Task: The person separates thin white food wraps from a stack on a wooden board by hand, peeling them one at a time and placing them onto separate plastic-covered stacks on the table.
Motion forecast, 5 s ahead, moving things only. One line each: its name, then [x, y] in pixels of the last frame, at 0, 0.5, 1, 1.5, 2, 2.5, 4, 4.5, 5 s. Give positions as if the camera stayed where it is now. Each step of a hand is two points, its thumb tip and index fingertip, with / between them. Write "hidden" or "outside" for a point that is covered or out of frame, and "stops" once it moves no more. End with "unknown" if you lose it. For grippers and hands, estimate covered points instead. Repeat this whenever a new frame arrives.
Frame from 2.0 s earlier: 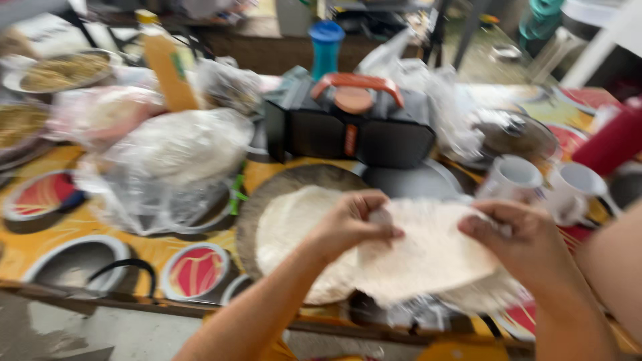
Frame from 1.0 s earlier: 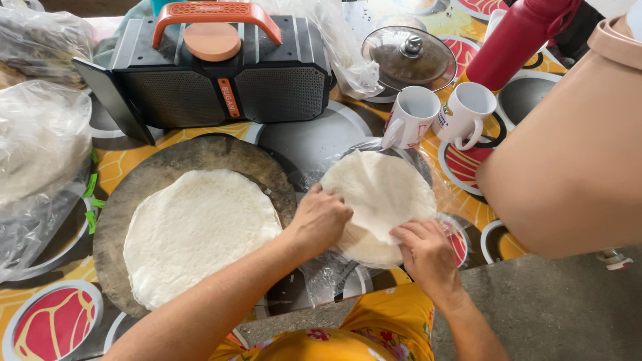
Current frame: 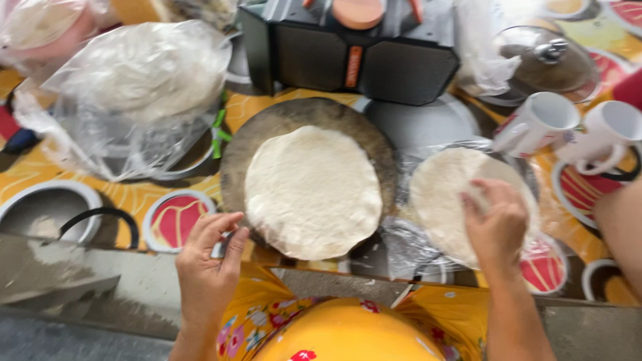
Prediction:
thin round white food wrap: [312, 192] [312, 192] [312, 192] [312, 192] [312, 194] [311, 186] [317, 222] stops
left hand: [245, 232]/[239, 216] [292, 273]/[298, 266] [295, 276]/[303, 271] [288, 276]/[298, 271] [266, 241]/[264, 220] [272, 237]/[274, 218] [273, 280]/[254, 244] [272, 281]/[258, 249] [279, 285]/[259, 248]
right hand: [462, 197]/[474, 185] [333, 258]/[328, 249] [302, 238]/[303, 233] [301, 241]/[301, 238] [295, 247]/[297, 242] [298, 232]/[299, 231] [362, 283]/[355, 269] [368, 280]/[360, 273] [371, 273]/[380, 263]

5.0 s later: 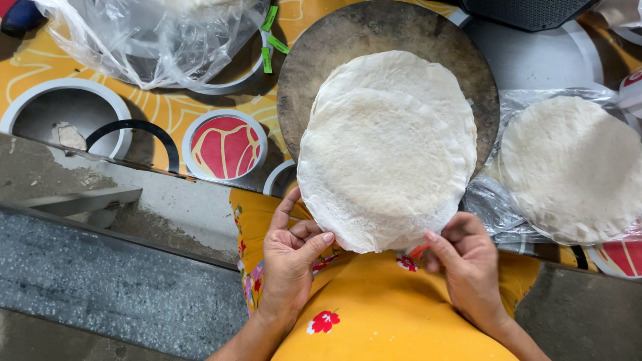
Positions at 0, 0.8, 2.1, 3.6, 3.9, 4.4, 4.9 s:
left hand: [329, 236]/[303, 188] [336, 238]/[299, 188] [351, 190]/[352, 161] [303, 195]/[314, 193] [347, 245]/[350, 225] [345, 247]/[353, 246] [344, 248]/[352, 248]
right hand: [431, 234]/[442, 223] [347, 234]/[351, 228] [408, 205]/[390, 204] [400, 247]/[402, 254] [410, 241]/[395, 240] [414, 244]/[405, 245] [418, 244]/[408, 246]

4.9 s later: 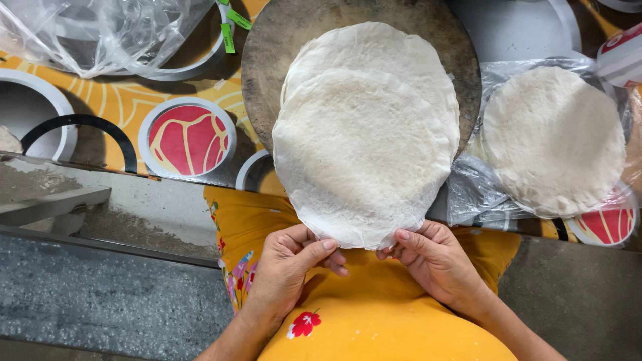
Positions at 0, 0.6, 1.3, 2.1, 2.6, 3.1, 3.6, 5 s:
thin round white food wrap: [360, 158] [360, 159] [366, 156] [358, 160] [364, 157] [362, 153] [341, 162] [333, 166]
left hand: [329, 243]/[337, 243] [331, 241]/[327, 246] [373, 242]/[370, 236] [360, 217]/[353, 216] [370, 225]/[363, 224] [356, 235]/[343, 234] [321, 249]/[311, 237] [307, 242]/[302, 237]
right hand: [406, 233]/[396, 235] [389, 240]/[378, 238] [381, 245]/[372, 236] [379, 246]/[368, 239] [409, 224]/[451, 209] [370, 227]/[372, 222] [320, 240]/[320, 233] [323, 226]/[322, 222]

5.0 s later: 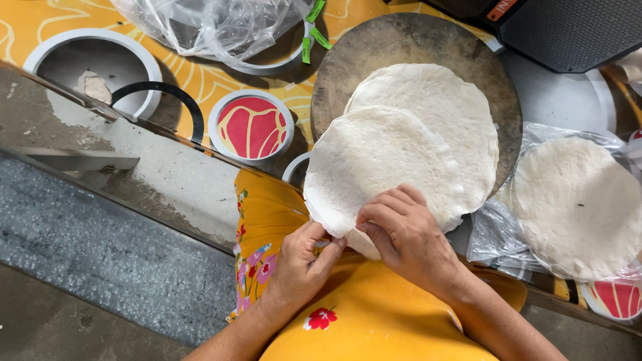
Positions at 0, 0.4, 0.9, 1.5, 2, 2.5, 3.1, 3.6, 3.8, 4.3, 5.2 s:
thin round white food wrap: [382, 175] [381, 175] [377, 177] [372, 174] [375, 175] [376, 170] [381, 167] [383, 158] [445, 138] [476, 137] [477, 131]
left hand: [342, 240]/[338, 236] [342, 241]/[337, 241] [345, 233]/[331, 235] [333, 225]/[329, 224] [333, 224]/[326, 232] [329, 215]/[326, 218] [334, 218]/[333, 212] [374, 167]/[377, 166] [438, 122]/[444, 123] [404, 160]/[408, 168] [417, 139]/[418, 146]
right hand: [364, 227]/[365, 222] [361, 243]/[350, 227] [349, 234]/[349, 225] [343, 223]/[343, 213] [347, 214]/[346, 210] [347, 210]/[347, 202] [358, 198]/[359, 195] [404, 157]/[402, 154] [484, 111]/[493, 107] [430, 172]/[441, 151] [441, 141]/[442, 134]

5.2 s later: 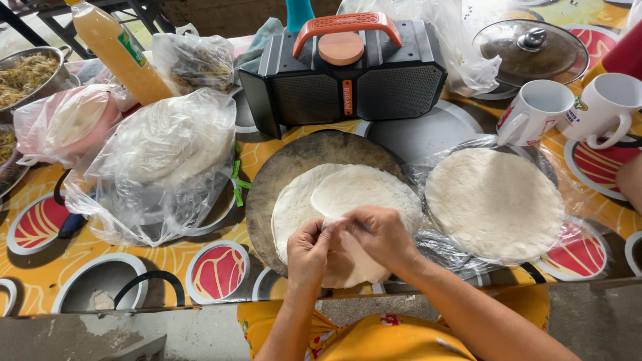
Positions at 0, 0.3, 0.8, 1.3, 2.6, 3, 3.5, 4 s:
thin round white food wrap: [365, 201] [360, 215] [365, 209] [359, 229] [359, 235] [359, 237] [359, 242] [364, 237]
thin round white food wrap: [351, 263] [343, 259] [349, 261] [339, 261] stops
left hand: [332, 227]/[337, 230] [333, 226]/[335, 221] [336, 222]/[341, 223] [335, 207]/[339, 204] [328, 215]/[329, 212] [329, 211]/[330, 214] [333, 209]/[333, 212] [329, 210]/[331, 219]
right hand: [341, 222]/[343, 215] [360, 204]/[359, 204] [349, 202]/[350, 199] [347, 203]/[347, 198] [351, 201]/[348, 205] [342, 204]/[348, 200] [340, 208]/[342, 205] [356, 194]/[360, 197]

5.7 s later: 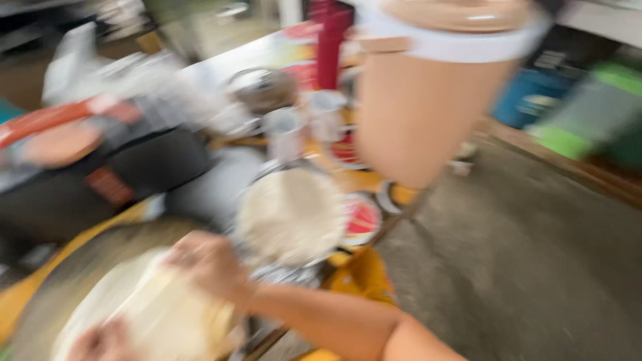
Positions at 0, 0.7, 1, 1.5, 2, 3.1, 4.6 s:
thin round white food wrap: [181, 306] [191, 304] [196, 307] [214, 251] [243, 225] [312, 163] [275, 170]
thin round white food wrap: hidden [174, 352] [173, 350] [153, 340] [159, 325] [174, 312] [172, 285]
left hand: [136, 310]/[135, 317] [140, 297]/[140, 297] [137, 296]/[144, 298] [80, 318]/[95, 315] [72, 316]/[82, 317] [67, 298]/[59, 311] [251, 186]/[257, 191]
right hand: [157, 260]/[168, 257] [175, 260]/[182, 267] [162, 268]/[177, 272] [209, 220]/[215, 223] [254, 175]/[259, 174] [310, 113]/[317, 114] [323, 170]/[320, 163]

